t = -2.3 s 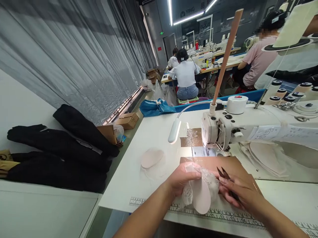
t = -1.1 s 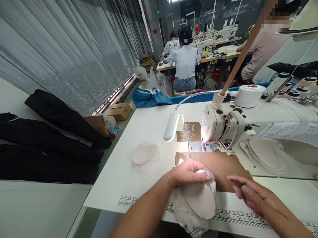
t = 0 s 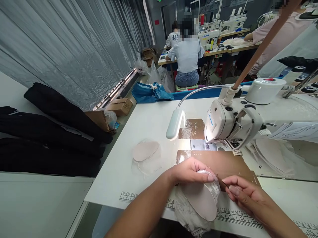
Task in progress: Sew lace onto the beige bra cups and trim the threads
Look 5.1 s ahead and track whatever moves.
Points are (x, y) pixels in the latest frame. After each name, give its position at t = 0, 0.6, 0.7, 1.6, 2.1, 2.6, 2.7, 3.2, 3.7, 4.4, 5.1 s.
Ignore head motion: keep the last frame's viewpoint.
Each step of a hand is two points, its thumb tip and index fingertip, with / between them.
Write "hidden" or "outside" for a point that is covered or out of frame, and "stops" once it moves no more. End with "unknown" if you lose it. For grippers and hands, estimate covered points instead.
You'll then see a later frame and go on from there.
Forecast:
beige bra cup with white lace: (201, 200) (201, 201) (202, 201) (207, 192) (214, 190) (212, 192) stops
black thread snips: (225, 184) (221, 182) (224, 176) (235, 177) (242, 177) (224, 179) (224, 180) (221, 178) stops
left hand: (215, 181)/(219, 181) (217, 184)/(219, 183) (217, 185)/(219, 183) (211, 174)/(203, 172) (208, 171)/(204, 172) (212, 180)/(206, 173) (211, 179)/(207, 173) (210, 171)/(209, 170) (211, 175)/(210, 171) stops
right hand: (228, 184)/(222, 185) (222, 179)/(218, 180) (221, 177)/(215, 173) (226, 174)/(228, 186) (233, 172)/(234, 178) (218, 180)/(215, 168) (217, 180)/(214, 169) (218, 182)/(214, 169) (219, 181)/(214, 169) stops

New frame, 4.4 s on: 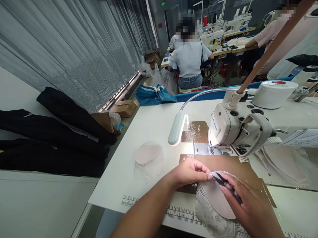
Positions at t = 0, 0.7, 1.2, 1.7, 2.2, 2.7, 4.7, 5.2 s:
black thread snips: (227, 186) (227, 185) (227, 186) (239, 185) (236, 186) (231, 186) (243, 191) (238, 187)
left hand: (216, 180)/(213, 178) (216, 180)/(214, 179) (217, 180)/(214, 180) (217, 183)/(212, 182) (223, 187)/(215, 183) (220, 180)/(218, 181) (219, 183)/(216, 185) (220, 180)/(218, 182)
right hand: (224, 188)/(220, 175) (225, 188)/(222, 175) (224, 187)/(222, 175) (229, 185)/(228, 170) (228, 181)/(225, 170) (228, 188)/(224, 173) (233, 185)/(230, 186) (226, 180)/(227, 193)

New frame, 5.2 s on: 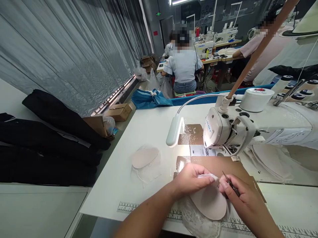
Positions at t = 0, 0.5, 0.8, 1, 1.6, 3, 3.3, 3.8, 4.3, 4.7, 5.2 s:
black thread snips: (232, 185) (239, 185) (243, 185) (229, 183) (232, 184) (219, 179) (236, 175) (231, 180) (231, 180) (231, 178) (241, 190)
left hand: (216, 180)/(214, 182) (214, 180)/(213, 183) (217, 185)/(211, 181) (213, 180)/(198, 174) (212, 186)/(201, 180) (199, 157)/(190, 158) (197, 153)/(196, 155) (217, 187)/(212, 184) (218, 185)/(214, 183) (216, 183)/(213, 182) (213, 175)/(209, 176)
right hand: (221, 179)/(222, 192) (204, 234)/outside (221, 191)/(225, 188) (218, 182)/(219, 186) (221, 183)/(222, 190) (211, 177)/(207, 170) (223, 173)/(225, 174) (218, 180)/(223, 189) (220, 179)/(222, 188) (220, 177)/(222, 187) (225, 184)/(228, 195)

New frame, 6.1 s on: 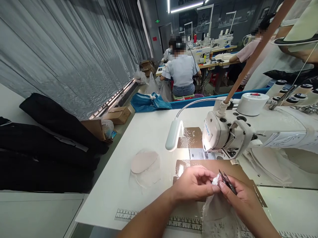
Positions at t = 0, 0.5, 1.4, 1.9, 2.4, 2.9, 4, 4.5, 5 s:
beige bra cup with white lace: (218, 208) (215, 208) (217, 207) (219, 204) (216, 198) (216, 197) (217, 195) (219, 194) (222, 198)
black thread snips: (228, 182) (227, 184) (229, 184) (229, 178) (225, 186) (223, 185) (222, 185) (221, 183) (228, 187)
left hand: (221, 190)/(221, 180) (216, 183)/(216, 188) (215, 184)/(211, 188) (216, 186)/(216, 187) (212, 176)/(212, 179) (212, 177)/(212, 179) (213, 178)/(214, 180) (216, 182)/(216, 185) (217, 184)/(215, 184)
right hand: (218, 180)/(214, 185) (218, 184)/(222, 195) (217, 181)/(217, 187) (216, 180)/(216, 178) (221, 188)/(216, 175) (221, 188)/(214, 175) (222, 188)/(215, 175) (219, 186)/(213, 173) (217, 181)/(214, 184)

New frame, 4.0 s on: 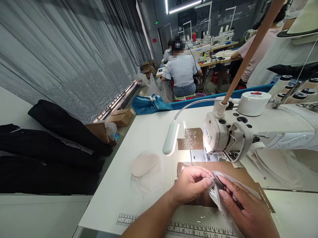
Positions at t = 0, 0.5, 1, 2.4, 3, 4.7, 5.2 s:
beige bra cup with white lace: (221, 200) (222, 198) (225, 202) (224, 192) (229, 184) hidden hidden
black thread snips: (225, 189) (224, 187) (231, 191) (225, 190) (215, 198) hidden hidden
left hand: (215, 182)/(216, 184) (218, 187)/(219, 190) (219, 189)/(218, 188) (215, 183)/(215, 185) (217, 185)/(218, 187) (217, 195)/(214, 170) unknown
right hand: (225, 192)/(217, 178) (222, 190)/(216, 176) (219, 185)/(216, 188) (224, 192)/(217, 177) (219, 203)/(211, 185) unknown

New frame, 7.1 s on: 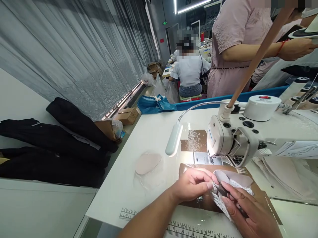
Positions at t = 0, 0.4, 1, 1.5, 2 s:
black thread snips: (225, 193) (227, 195) (218, 189) (218, 189) (235, 200)
left hand: (216, 187)/(215, 192) (217, 188)/(217, 193) (217, 187)/(212, 193) (217, 188)/(215, 193) (220, 195)/(223, 198)
right hand: (226, 200)/(220, 183) (226, 198)/(220, 182) (231, 206)/(218, 191) (233, 204)/(219, 192) (220, 192)/(220, 194)

